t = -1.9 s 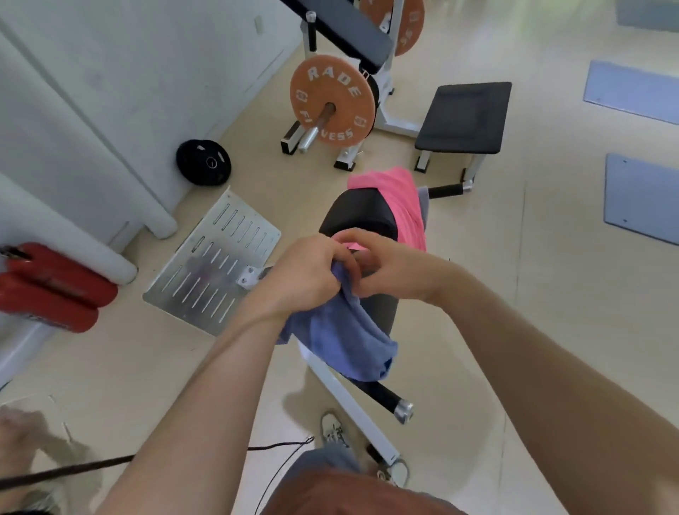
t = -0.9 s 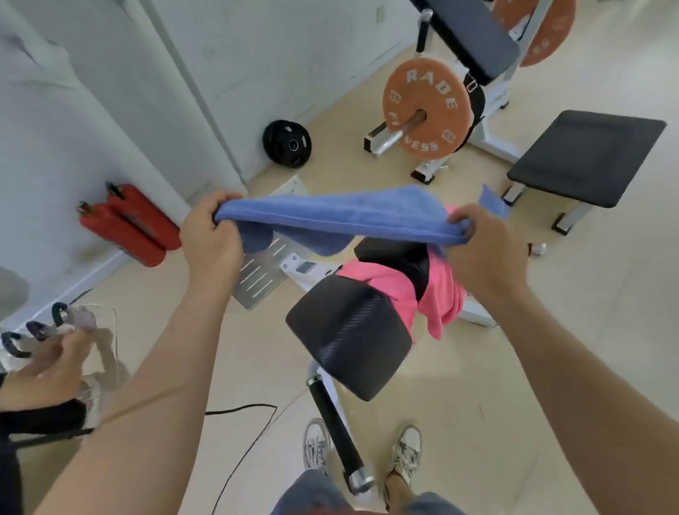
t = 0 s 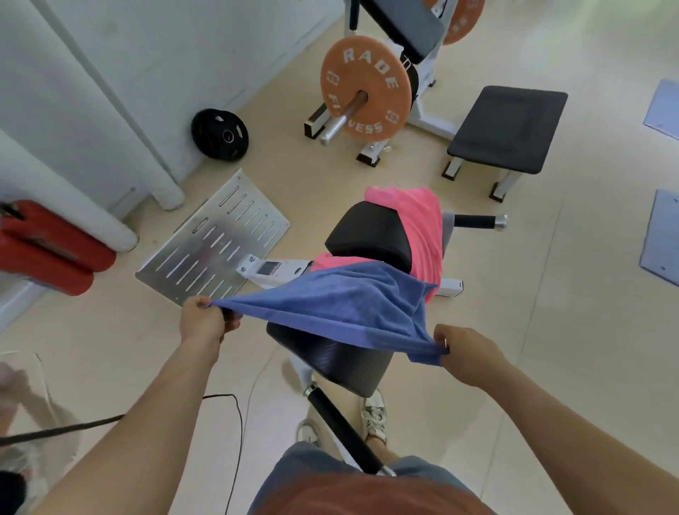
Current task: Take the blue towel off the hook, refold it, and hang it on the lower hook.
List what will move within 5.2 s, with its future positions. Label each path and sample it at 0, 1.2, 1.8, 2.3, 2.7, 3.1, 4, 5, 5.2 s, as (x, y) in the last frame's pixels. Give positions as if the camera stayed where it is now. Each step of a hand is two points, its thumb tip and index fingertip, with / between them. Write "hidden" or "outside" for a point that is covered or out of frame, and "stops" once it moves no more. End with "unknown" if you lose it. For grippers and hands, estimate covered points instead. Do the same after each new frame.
blue towel: (345, 305) (376, 286) (362, 297) (374, 298) (379, 283) (378, 268) (395, 277) (384, 237) (377, 195)
left hand: (213, 317)/(218, 306) (370, 296)/(362, 301) (354, 297)/(349, 295) (381, 273)/(383, 290) (369, 242)/(375, 233) (356, 201)/(372, 193) (384, 225)/(401, 200) (267, 255)/(277, 247) (246, 184)/(250, 168)
right hand: (445, 350)/(444, 349) (415, 294)/(418, 292) (392, 296)/(384, 297) (388, 281)/(380, 279) (386, 234)/(377, 235) (381, 224)/(381, 222) (389, 214)/(405, 208) (473, 160)/(465, 159) (484, 111)/(479, 106)

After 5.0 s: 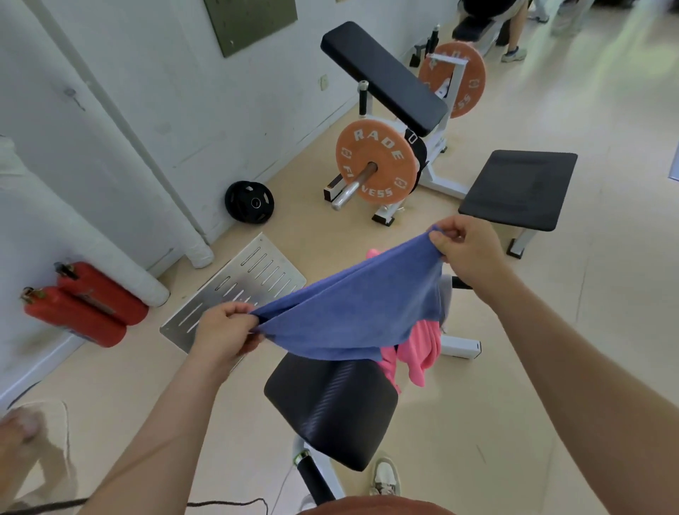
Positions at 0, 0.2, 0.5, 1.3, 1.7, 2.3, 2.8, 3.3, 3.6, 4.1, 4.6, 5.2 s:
blue towel: (355, 305) (343, 269) (327, 282) (333, 406) (339, 400) (325, 290) (347, 323) (394, 312) (402, 338) (352, 367) (347, 360) (361, 340)
left hand: (251, 320)/(260, 313) (232, 260)/(233, 248) (220, 304)/(229, 282) (246, 464)/(235, 483) (248, 417)/(255, 430) (212, 256)/(224, 245) (273, 267)/(277, 251) (348, 383)/(382, 372) (360, 356)/(355, 371) (353, 325)/(364, 331) (344, 306)/(346, 303) (353, 338)/(312, 346)
right hand: (434, 235)/(426, 234) (435, 196)/(429, 192) (440, 273)/(438, 268) (419, 461)/(423, 461) (393, 434)/(416, 466) (448, 255)/(444, 255) (419, 267)/(415, 276) (439, 267)/(438, 272) (425, 265)/(420, 265) (352, 311)/(346, 309) (354, 306)/(342, 301) (375, 291)/(365, 284)

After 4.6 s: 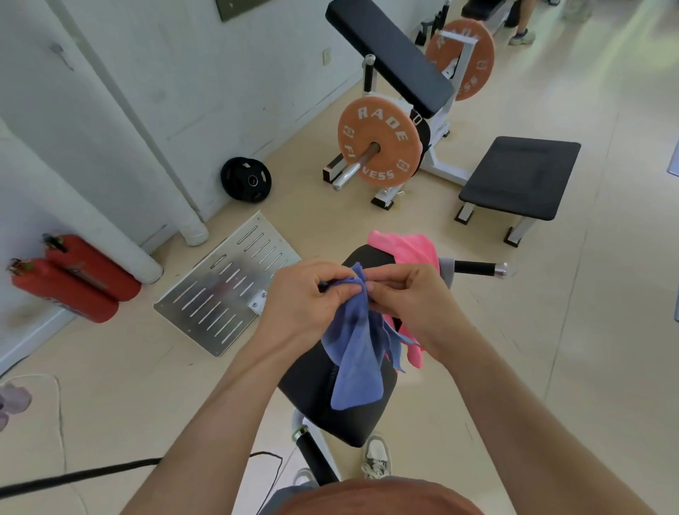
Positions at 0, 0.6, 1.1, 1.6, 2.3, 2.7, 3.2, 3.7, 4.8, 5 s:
blue towel: (359, 338) (375, 317) (371, 320) (380, 342) (386, 343) (388, 349) (340, 373) (341, 370) (15, 332) outside
left hand: (357, 283)/(359, 280) (365, 315)/(323, 322) (340, 310)/(334, 320) (339, 341)/(333, 356) (419, 311)/(370, 319) (399, 309)/(396, 320) (298, 336)/(298, 315) (287, 319)/(294, 311) outside outside
right hand: (367, 283)/(355, 278) (390, 268)/(383, 260) (415, 266)/(407, 267) (419, 282)/(415, 284) (414, 276)/(414, 274) (421, 379)/(426, 370) (386, 395)/(399, 393) (385, 366)/(393, 376) (143, 268)/(153, 269) (57, 226)/(91, 231)

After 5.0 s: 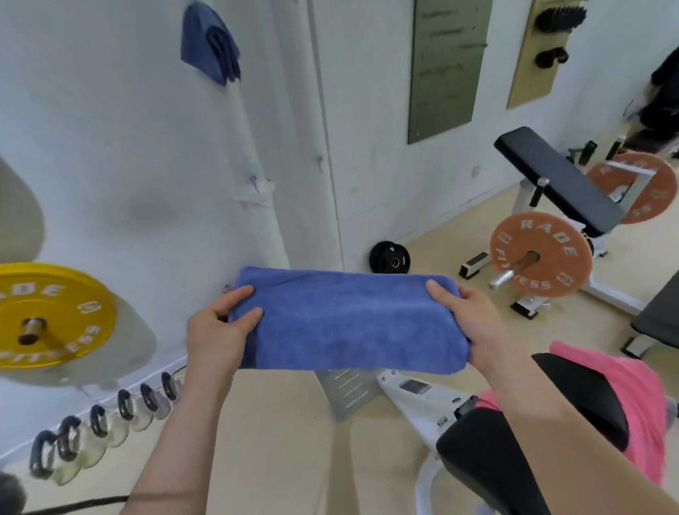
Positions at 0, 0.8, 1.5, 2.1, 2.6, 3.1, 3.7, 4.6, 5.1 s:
blue towel: (350, 321) (314, 212) (306, 200) (293, 178) (296, 155) (278, 136) (275, 122) (267, 207) (268, 211)
left hand: (259, 309)/(253, 286) (300, 185)/(299, 159) (277, 148)/(282, 139) (272, 128)/(272, 124) (282, 110)/(281, 100) (249, 70)/(252, 88) (242, 94)/(249, 95) (248, 176)/(247, 179) (246, 182)/(249, 190)
right hand: (428, 286)/(426, 292) (320, 167)/(309, 164) (293, 151)/(291, 148) (279, 127)/(271, 107) (302, 129)/(307, 125) (283, 97)/(295, 103) (251, 68)/(254, 67) (260, 172)/(261, 173) (266, 184)/(266, 180)

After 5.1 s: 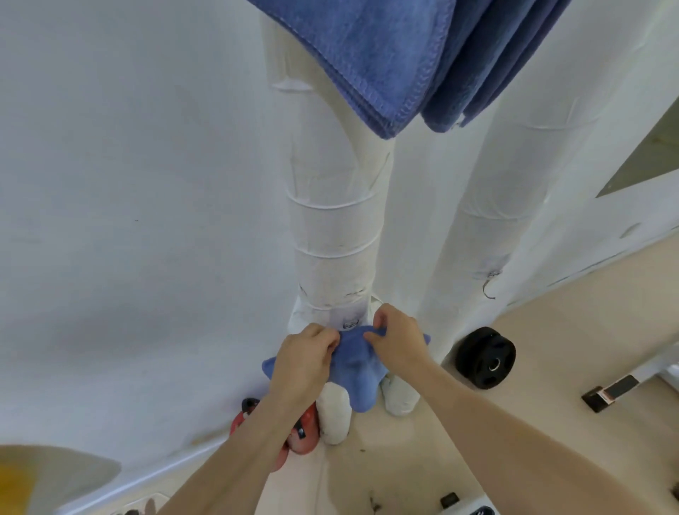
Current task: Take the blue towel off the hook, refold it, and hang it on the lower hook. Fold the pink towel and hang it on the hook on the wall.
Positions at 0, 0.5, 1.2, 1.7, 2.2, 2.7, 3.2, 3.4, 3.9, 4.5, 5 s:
blue towel: (355, 363) (363, 370) (360, 378) (350, 358) stops
left hand: (333, 346)/(333, 350) (340, 348)/(344, 351) (336, 364)/(343, 356) (411, 413)/(435, 410) outside outside unknown
right hand: (375, 334)/(379, 332) (372, 333)/(368, 338) (369, 344)/(375, 367) (461, 390)/(451, 401) outside unknown

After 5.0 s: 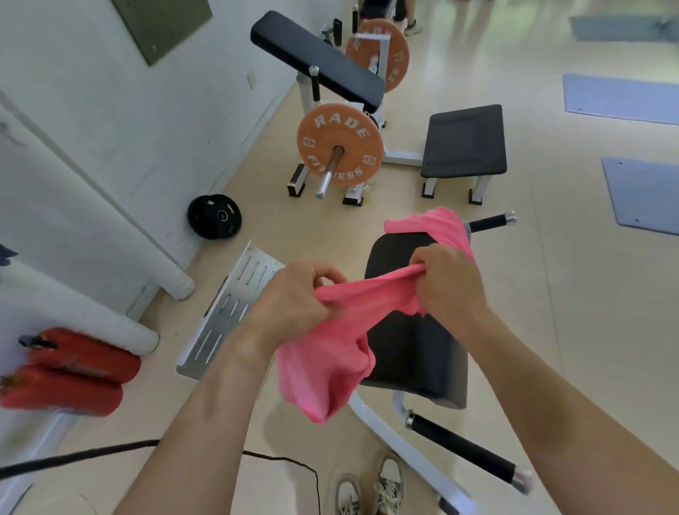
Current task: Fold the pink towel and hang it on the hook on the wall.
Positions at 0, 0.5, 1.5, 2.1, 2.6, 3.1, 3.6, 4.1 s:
pink towel: (339, 340) (393, 254) (414, 340) (402, 301) (408, 329) (418, 306) (440, 304) (432, 275)
left hand: (341, 306)/(349, 294) (283, 250)/(292, 223) (367, 360)/(363, 361) (418, 347)/(429, 330) (451, 316)/(436, 317) (425, 251)/(426, 244) (441, 212)/(437, 217) (445, 213)/(436, 207)
right hand: (426, 276)/(408, 274) (526, 230)/(496, 206) (550, 328)/(532, 324) (496, 320)/(503, 330) (493, 324)/(501, 333) (459, 269)/(459, 276) (452, 229)/(450, 219) (456, 210)/(451, 209)

